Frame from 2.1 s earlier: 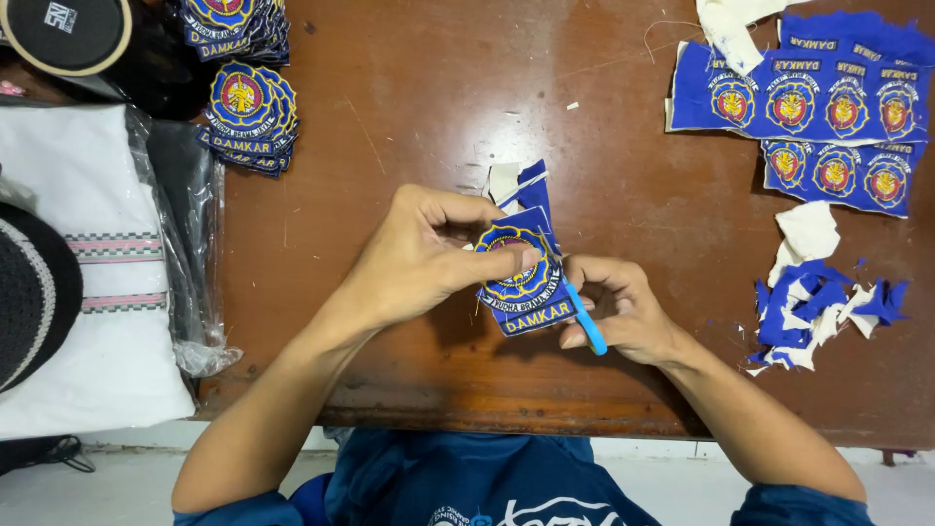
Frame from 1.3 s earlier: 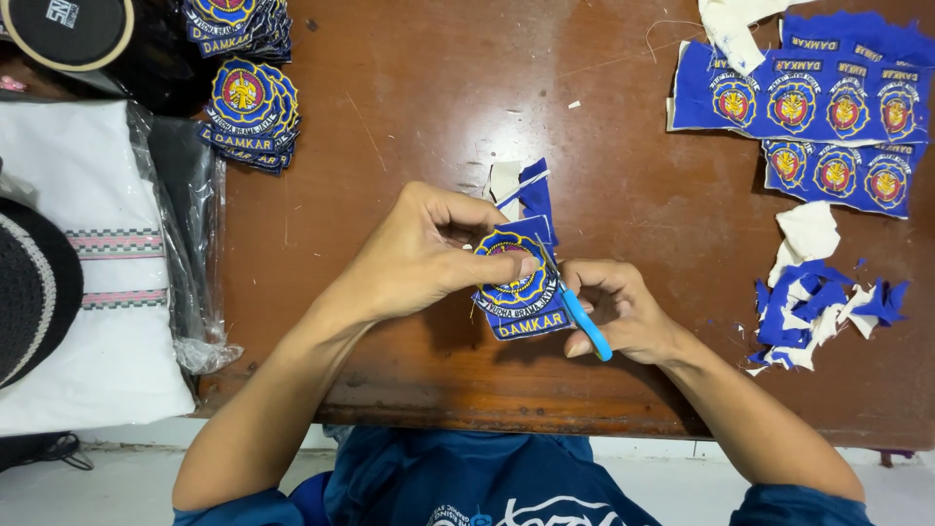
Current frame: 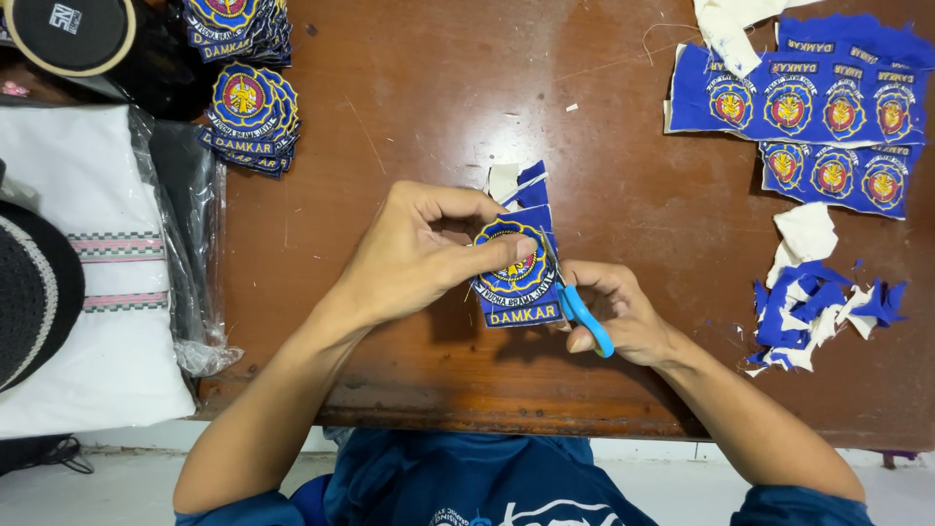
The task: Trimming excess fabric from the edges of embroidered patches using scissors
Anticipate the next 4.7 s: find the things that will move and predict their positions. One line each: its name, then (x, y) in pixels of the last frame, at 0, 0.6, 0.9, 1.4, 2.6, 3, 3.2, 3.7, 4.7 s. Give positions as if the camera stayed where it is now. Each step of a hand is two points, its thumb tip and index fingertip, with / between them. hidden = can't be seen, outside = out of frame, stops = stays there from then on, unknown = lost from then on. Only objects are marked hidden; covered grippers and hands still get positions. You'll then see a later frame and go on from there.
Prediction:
blue embroidered DAMKAR patch: (517, 269) (525, 268) (531, 266) (530, 271) (534, 270) (543, 270) stops
blue-handled scissors: (574, 300) (579, 299) (582, 298) (583, 301) (584, 300) (594, 313) stops
left hand: (530, 248)/(530, 237) (542, 248)/(540, 237) (544, 242)/(543, 231) (546, 248)/(542, 236) (543, 242)/(535, 225) (550, 238)/(545, 223) stops
right hand: (561, 345)/(566, 311) (555, 339)/(558, 309) (558, 339)/(558, 308) (557, 345)/(557, 304) (559, 337)/(556, 304) (558, 334)/(537, 277) stops

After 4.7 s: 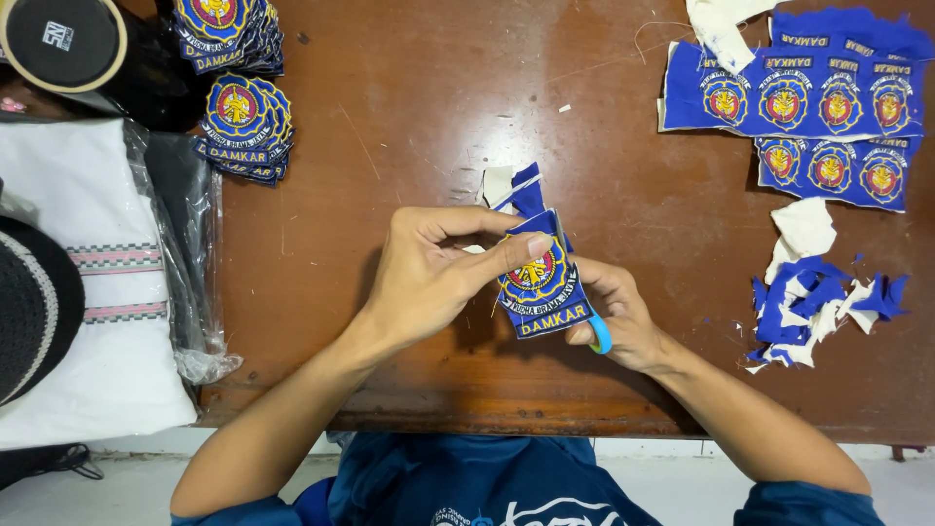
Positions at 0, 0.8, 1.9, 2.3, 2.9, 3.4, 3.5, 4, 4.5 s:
blue embroidered DAMKAR patch: (539, 276) (517, 276) (508, 264) (514, 270) (513, 272) (513, 267) (516, 267) (499, 275) (490, 284)
blue-handled scissors: (592, 316) (571, 293) (566, 286) (571, 291) (567, 291) (572, 291) (578, 291) (567, 300) (565, 305)
left hand: (543, 244)/(539, 226) (530, 253)/(533, 226) (528, 252)/(526, 228) (529, 256)/(532, 229) (533, 255)/(535, 228) (543, 251)/(539, 233) (549, 248)/(541, 237) (536, 266)/(530, 256) (541, 283)/(535, 272)
right hand: (559, 337)/(535, 281) (558, 339)/(564, 309) (545, 333)/(559, 304) (549, 336)/(567, 304) (551, 338)/(569, 314) (558, 336)/(573, 311) (565, 339)/(571, 313) (563, 351)/(562, 318) (559, 353)/(568, 325)

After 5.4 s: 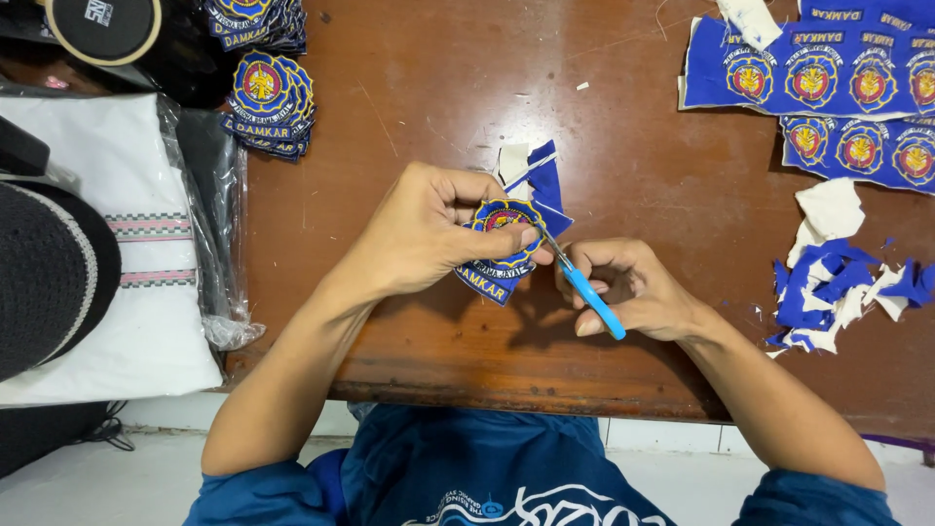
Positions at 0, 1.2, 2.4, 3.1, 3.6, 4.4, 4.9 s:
blue embroidered DAMKAR patch: (501, 250) (500, 245) (513, 246) (511, 252) (516, 247) (526, 242) (530, 241)
left hand: (552, 242)/(543, 236) (533, 237)/(529, 227) (540, 235)/(534, 227) (543, 242)/(541, 231) (550, 232)/(547, 223) (555, 224)/(554, 213) (551, 222)/(552, 207)
right hand: (568, 334)/(572, 304) (566, 328)/(574, 302) (557, 323)/(564, 295) (564, 331)/(568, 298) (562, 320)/(568, 295) (553, 311)/(560, 282) (552, 307)/(561, 278)

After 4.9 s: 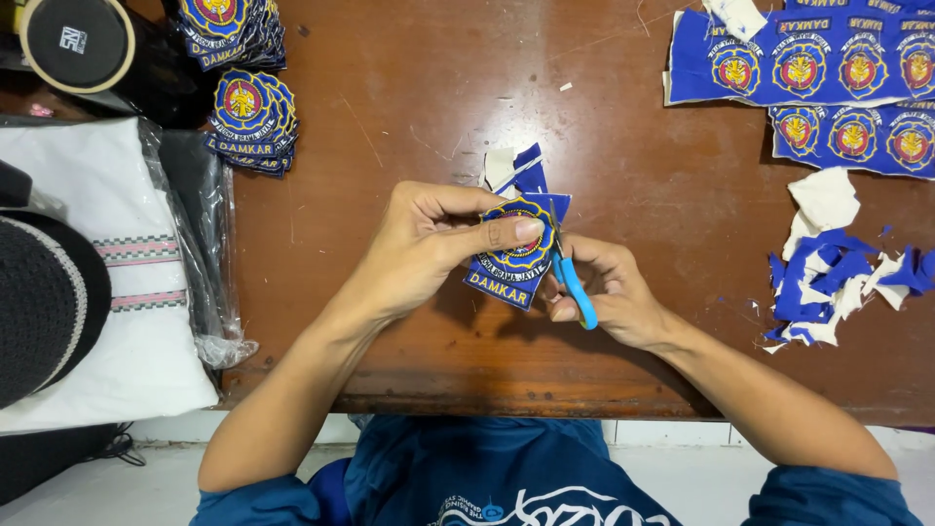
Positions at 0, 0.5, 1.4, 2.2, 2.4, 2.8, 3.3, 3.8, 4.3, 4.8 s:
blue embroidered DAMKAR patch: (514, 250) (513, 249) (509, 256) (494, 264) (492, 262) (484, 266) (479, 261) (490, 238) (483, 251) (477, 259)
left hand: (534, 230)/(535, 214) (535, 230)/(533, 214) (535, 237)/(532, 222) (523, 248)/(524, 233) (518, 248)/(520, 233) (514, 252)/(515, 238) (510, 252)/(508, 238) (530, 218)/(520, 206) (518, 236)/(515, 220) (513, 246)/(510, 232)
right hand: (543, 312)/(552, 282) (540, 310)/(552, 284) (542, 313)/(554, 285) (533, 319)/(550, 297) (528, 319)/(550, 298) (536, 323)/(557, 301) (541, 320)/(563, 301) (530, 301)/(555, 288) (539, 313)/(561, 295) (547, 322)/(570, 301)

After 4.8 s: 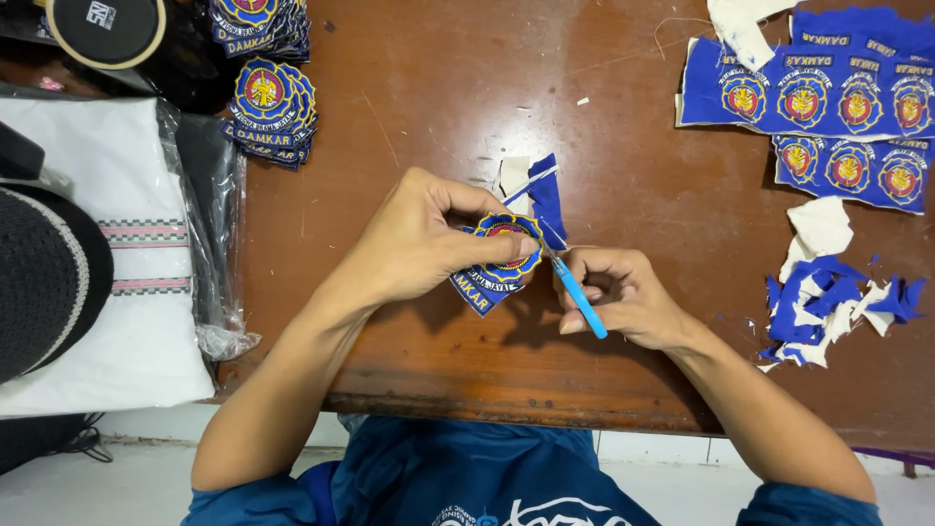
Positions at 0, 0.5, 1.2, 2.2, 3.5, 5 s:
blue embroidered DAMKAR patch: (497, 260) (494, 261) (497, 263) (508, 265) (530, 257) (533, 256)
left hand: (534, 250)/(530, 236) (532, 251)/(525, 240) (534, 253)/(529, 239) (560, 256)/(547, 246) (567, 242)/(555, 234) (563, 236)/(554, 215)
right hand: (555, 328)/(578, 309) (562, 327)/(582, 310) (563, 328)/(575, 308) (555, 341)/(563, 310) (554, 319)/(565, 293) (553, 320)/(564, 294)

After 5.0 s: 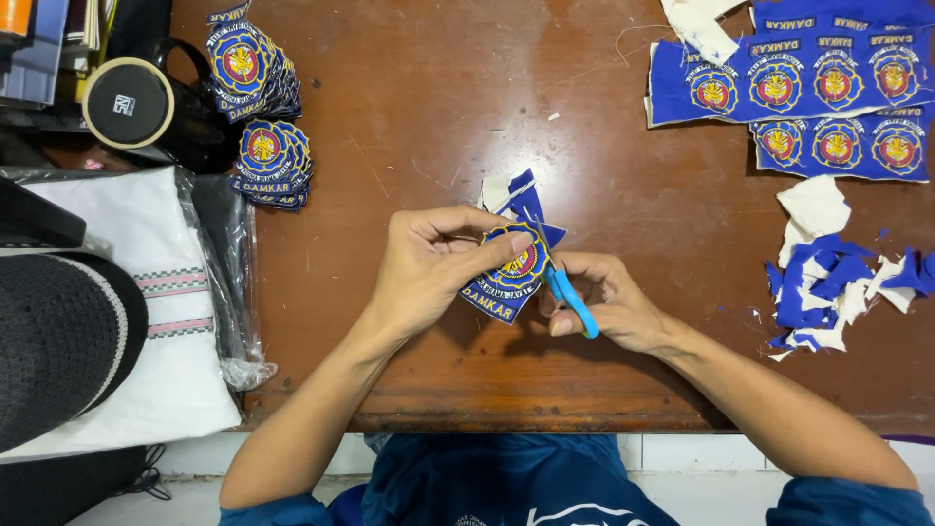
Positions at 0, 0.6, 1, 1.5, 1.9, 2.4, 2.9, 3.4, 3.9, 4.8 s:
blue embroidered DAMKAR patch: (507, 269) (513, 267) (512, 267) (501, 273) (496, 279) (492, 279) (484, 286) (478, 289) stops
blue-handled scissors: (561, 283) (563, 280) (561, 280) (558, 284) (557, 288) (557, 290) (556, 296) stops
left hand: (530, 247)/(523, 229) (531, 242)/(527, 226) (528, 238)/(524, 222) (529, 246)/(524, 229) (517, 255)/(515, 234) (510, 254)/(511, 237) (509, 266)/(513, 245) (498, 271)/(504, 248) (499, 278)/(505, 260) (508, 279)/(510, 258)
right hand: (539, 328)/(551, 302) (536, 318)/(540, 296) (534, 321)/(550, 303) (532, 329)/(554, 306) (536, 334)/(552, 311) (533, 339)/(551, 314) (543, 347)/(560, 321) (549, 352)/(563, 324) (547, 356)/(559, 327) (540, 349)/(555, 325)

